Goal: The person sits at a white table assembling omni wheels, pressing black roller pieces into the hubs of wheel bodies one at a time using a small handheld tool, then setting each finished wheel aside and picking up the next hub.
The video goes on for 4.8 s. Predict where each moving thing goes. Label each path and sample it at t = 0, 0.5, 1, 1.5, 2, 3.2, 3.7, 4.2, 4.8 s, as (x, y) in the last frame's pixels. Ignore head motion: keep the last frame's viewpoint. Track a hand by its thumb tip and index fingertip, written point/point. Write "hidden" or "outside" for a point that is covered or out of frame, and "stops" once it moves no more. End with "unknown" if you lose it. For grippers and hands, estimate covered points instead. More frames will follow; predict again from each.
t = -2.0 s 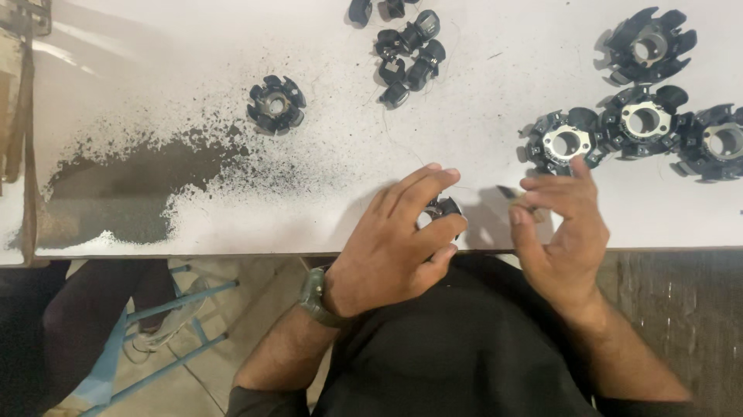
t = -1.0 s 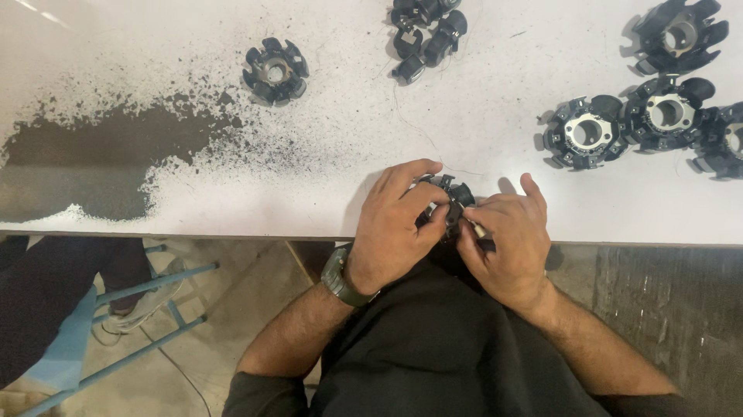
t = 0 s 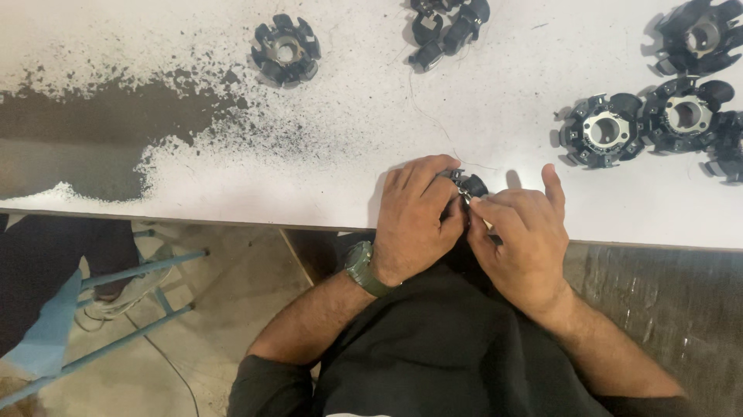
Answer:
small blade tool with taped handle: (484, 218) (497, 204) (493, 199) (488, 217) (481, 210) (614, 141) (470, 203) stops
black spoked hub with metal center: (460, 200) (455, 201) (460, 205) (463, 205) (464, 204) (583, 143) (595, 143) stops
black spoked hub with metal center: (286, 50) (286, 50) (286, 50) (286, 50) (286, 50) (439, 185) (434, 190) (437, 190) (441, 188)
left hand: (455, 201)/(451, 196) (455, 198)/(450, 174) (449, 203)/(457, 186) (448, 197)/(449, 183) (448, 204)/(451, 190) (470, 209)/(449, 135) (433, 193)/(431, 181) (438, 201)/(437, 188) (435, 191)/(430, 184)
right hand: (476, 211)/(478, 205) (487, 196)/(497, 185) (477, 196)/(486, 183) (474, 208)/(481, 202) (478, 208)/(482, 204) (606, 151)/(621, 148) (460, 203)/(465, 189) stops

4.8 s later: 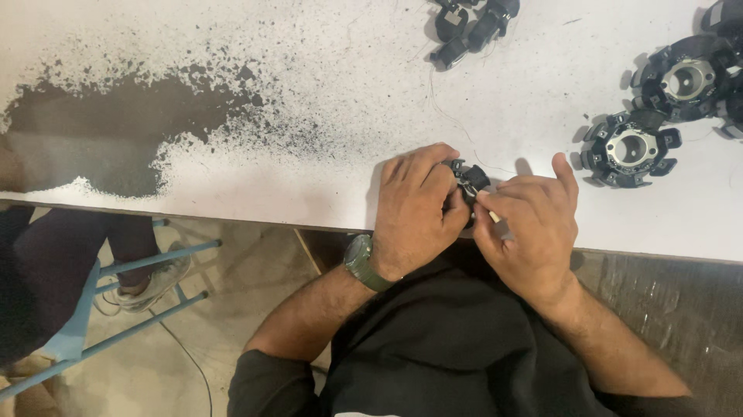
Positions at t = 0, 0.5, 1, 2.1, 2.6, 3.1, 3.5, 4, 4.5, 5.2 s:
small blade tool with taped handle: (490, 213) (489, 210) (501, 195) (478, 203) (483, 210) (473, 195) (531, 89) stops
black spoked hub with metal center: (629, 148) (629, 148) (629, 148) (629, 148) (629, 148) (629, 148) (624, 148) outside outside outside
black spoked hub with metal center: (460, 191) (460, 190) (455, 192) (459, 201) (460, 201) (461, 199) (466, 200) (698, 58) outside outside
black spoked hub with metal center: (735, 104) (735, 104) (735, 104) (735, 104) (735, 104) (735, 104) (735, 104) (735, 104) (735, 104) outside
black spoked hub with metal center: (727, 19) (727, 19) (727, 19) (727, 19) (727, 19) (727, 19) (727, 19) (727, 19) (727, 19) outside
left hand: (453, 193)/(449, 187) (456, 191)/(451, 183) (451, 181)/(450, 168) (447, 189)/(447, 178) (439, 196)/(436, 186) (440, 198)/(434, 191) (481, 242)/(471, 150) (700, 125)/(736, 7) outside outside
right hand: (481, 205)/(486, 198) (481, 201)/(482, 195) (488, 190)/(497, 179) (474, 203)/(476, 195) (475, 204)/(477, 197) (476, 200)/(476, 193) (551, 163)/(601, 127) (731, 200)/outside outside outside

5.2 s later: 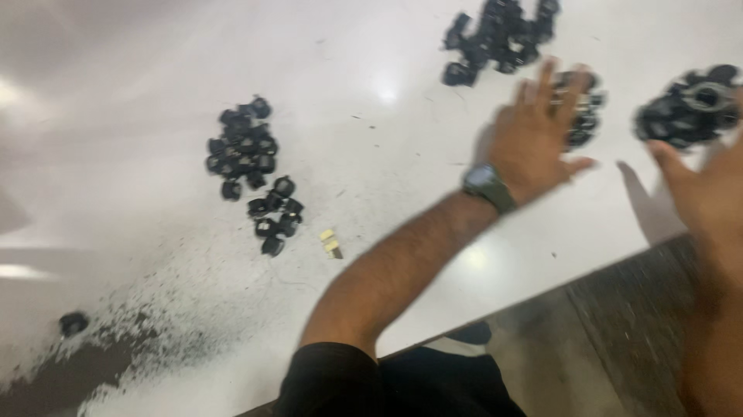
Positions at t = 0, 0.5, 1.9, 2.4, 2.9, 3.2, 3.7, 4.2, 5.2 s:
small blade tool with taped handle: (331, 243) (331, 243) (331, 243) (367, 272) (399, 282) (403, 288) (398, 275) (392, 275) (364, 306)
bunch of small black rollers: (275, 214) (275, 214) (289, 194) (313, 292) (313, 284) (306, 283) stops
small black roller piece: hidden hidden hidden hidden hidden (312, 332) (343, 324) (336, 326) (359, 324)
left hand: (598, 170)/(591, 70) (338, 250)/(354, 226) (320, 202)/(301, 171) (342, 317)/(332, 270) (335, 320)/(317, 289) (319, 344)/(310, 316) (336, 339)/(338, 304) (342, 338)/(352, 318) (340, 362)/(334, 354)
right hand: (649, 146)/(665, 140) (468, 214)/(492, 157) (395, 257)/(379, 241) (384, 273)/(378, 261) (403, 282)/(406, 272) (420, 291)/(415, 276) (420, 278)/(419, 265) (415, 288)/(402, 281) (375, 341)/(371, 316)

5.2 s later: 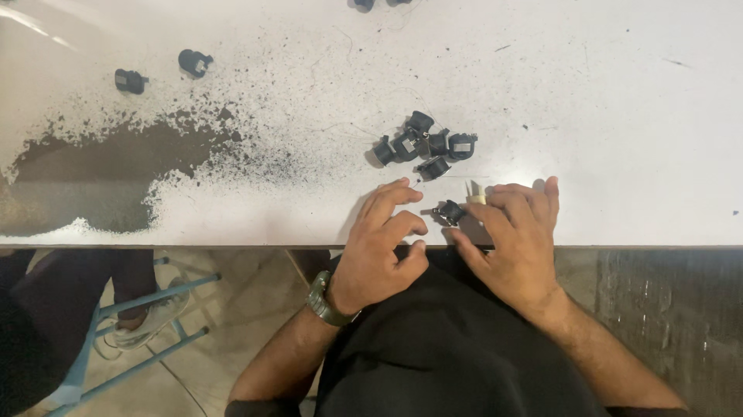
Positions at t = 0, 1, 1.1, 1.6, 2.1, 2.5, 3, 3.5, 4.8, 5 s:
small blade tool with taped handle: (476, 196) (468, 247) (468, 247) (468, 254) (467, 249) (486, 194) (474, 204) (470, 210) (463, 252) (468, 251)
small black roller piece: (449, 213) (452, 214) (452, 214) (452, 215) (454, 214) (452, 214) (450, 221) (448, 230) (459, 217) (463, 213)
left hand: (426, 242)/(423, 231) (438, 234)/(438, 227) (440, 235)/(443, 227) (438, 230)/(436, 223) (435, 234)/(441, 222) (432, 225)/(430, 200) (428, 227)/(426, 221) (431, 237)/(432, 226) (437, 233)/(434, 225) (439, 229)/(434, 221)
right hand: (458, 236)/(471, 210) (459, 241)/(465, 235) (459, 241)/(465, 236) (459, 247)/(463, 245) (461, 238)/(461, 236) (464, 235)/(477, 204) (451, 237)/(464, 213) (454, 247)/(460, 221) (458, 256)/(466, 249) (464, 253)/(472, 247)

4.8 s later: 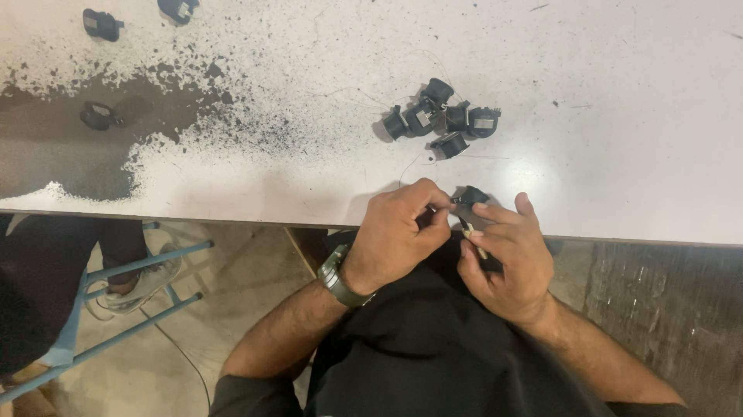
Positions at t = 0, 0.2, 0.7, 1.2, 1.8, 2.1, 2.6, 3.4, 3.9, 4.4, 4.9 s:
small blade tool with taped handle: (472, 237) (478, 236) (487, 236) (485, 233) (485, 237) (485, 235) (535, 184) (508, 170) (509, 172) (551, 196) (499, 229)
small black roller piece: (470, 199) (474, 196) (479, 195) (478, 197) (477, 198) (477, 198) (531, 163) (559, 134) stops
small black roller piece: (448, 146) (448, 146) (448, 146) (448, 146) (448, 146) (448, 146) (450, 143) (483, 187) (492, 193) (483, 195) (485, 195)
left hand: (446, 215)/(444, 207) (448, 212)/(444, 202) (456, 207)/(460, 190) (451, 207)/(453, 190) (454, 205)/(453, 196) (453, 205)/(452, 198) (459, 171)/(446, 135) (455, 216)/(472, 198) (471, 212)/(488, 189) (469, 218)/(461, 200) (464, 214)/(467, 204)
right hand: (466, 241)/(477, 234) (473, 238)/(483, 233) (479, 233)/(490, 230) (476, 232)/(484, 225) (475, 229)/(483, 224) (477, 226)/(483, 220) (530, 192)/(539, 180) (484, 208)/(501, 184) (489, 216)/(502, 184) (523, 209)/(535, 198) (490, 223)/(497, 219)

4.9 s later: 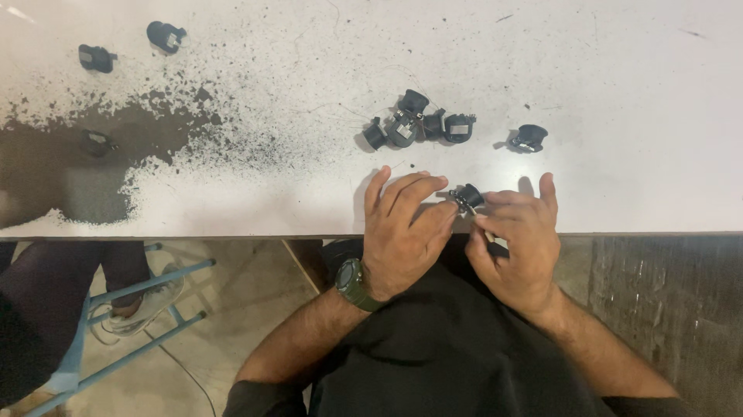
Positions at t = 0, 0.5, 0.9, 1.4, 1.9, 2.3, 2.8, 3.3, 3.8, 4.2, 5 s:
small blade tool with taped handle: (485, 231) (481, 234) (473, 232) (476, 221) (489, 165) (477, 172) (479, 175) (477, 180) (483, 184) (476, 235) (567, 181)
small black roller piece: (467, 198) (465, 200) (466, 199) (468, 196) (463, 194) (458, 197) (458, 198) (458, 203) (463, 206) (467, 212) (574, 138)
left hand: (450, 217)/(452, 207) (453, 217)/(458, 208) (449, 212)/(448, 208) (447, 216)/(450, 208) (461, 192)/(452, 182) (440, 197)/(439, 178) (433, 207)/(432, 196) (442, 203)/(440, 192) (438, 209)/(434, 200) (448, 220)/(438, 214) (456, 158)/(461, 109)
right hand: (477, 225)/(481, 220) (474, 230)/(478, 223) (473, 231)/(477, 235) (475, 226)/(473, 222) (465, 213)/(482, 180) (455, 215)/(473, 188) (456, 216)/(471, 191) (457, 221)/(469, 195) (464, 224)/(476, 197) (469, 235)/(482, 230) (558, 190)/(567, 184)

